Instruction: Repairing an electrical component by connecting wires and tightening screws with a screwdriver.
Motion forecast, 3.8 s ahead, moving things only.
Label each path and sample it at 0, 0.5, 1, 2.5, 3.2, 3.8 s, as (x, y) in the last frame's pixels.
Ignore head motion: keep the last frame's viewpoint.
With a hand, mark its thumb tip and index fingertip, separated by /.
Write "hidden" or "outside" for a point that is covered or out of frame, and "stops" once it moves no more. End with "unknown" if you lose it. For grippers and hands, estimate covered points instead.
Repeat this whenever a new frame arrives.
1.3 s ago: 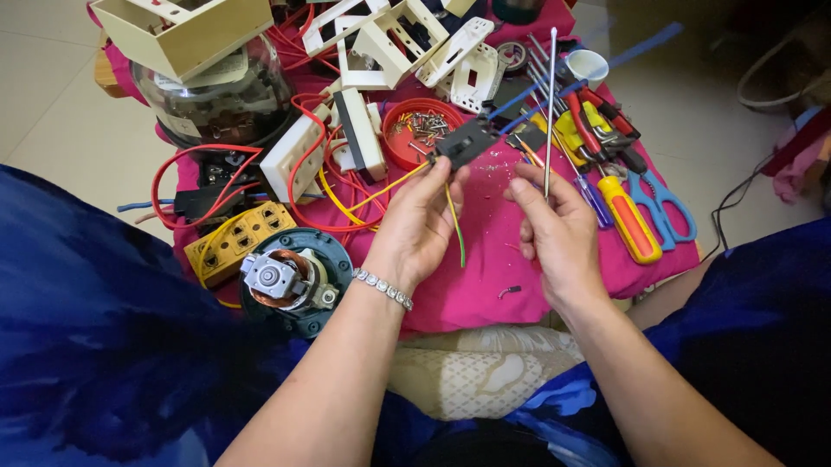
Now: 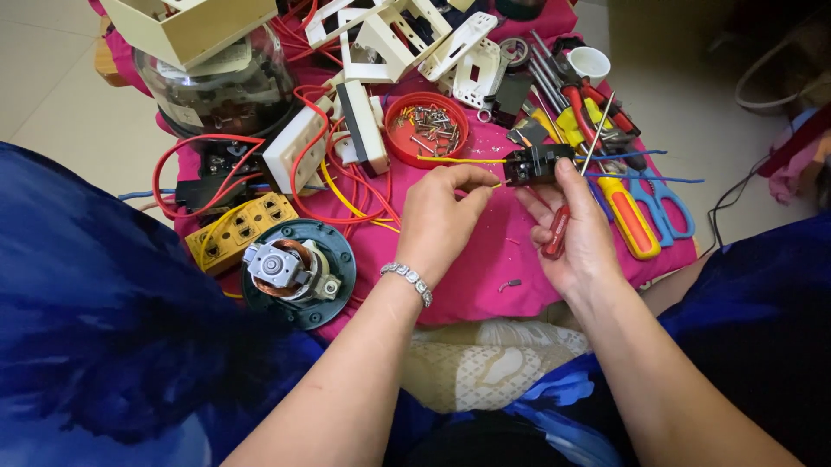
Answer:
black circuit breaker with blue and yellow wires: (538, 163) (533, 163) (523, 164) (515, 164) (507, 168) (502, 170)
long screwdriver with red handle: (578, 182) (575, 181) (567, 182) (560, 180) (551, 183) (546, 185)
short yellow-green wire: (491, 188) (483, 187) hidden (425, 184) (419, 185) (416, 185)
left hand: (487, 191)/(496, 180) (489, 189)/(498, 180) (477, 181)/(478, 176) (453, 163)/(467, 164) (463, 166)/(471, 175) (462, 168)/(468, 182)
right hand: (560, 156)/(551, 174) (559, 156)/(543, 175) (540, 160)/(536, 176) (528, 163)/(529, 173) (518, 167)/(524, 174) (514, 169)/(519, 176)

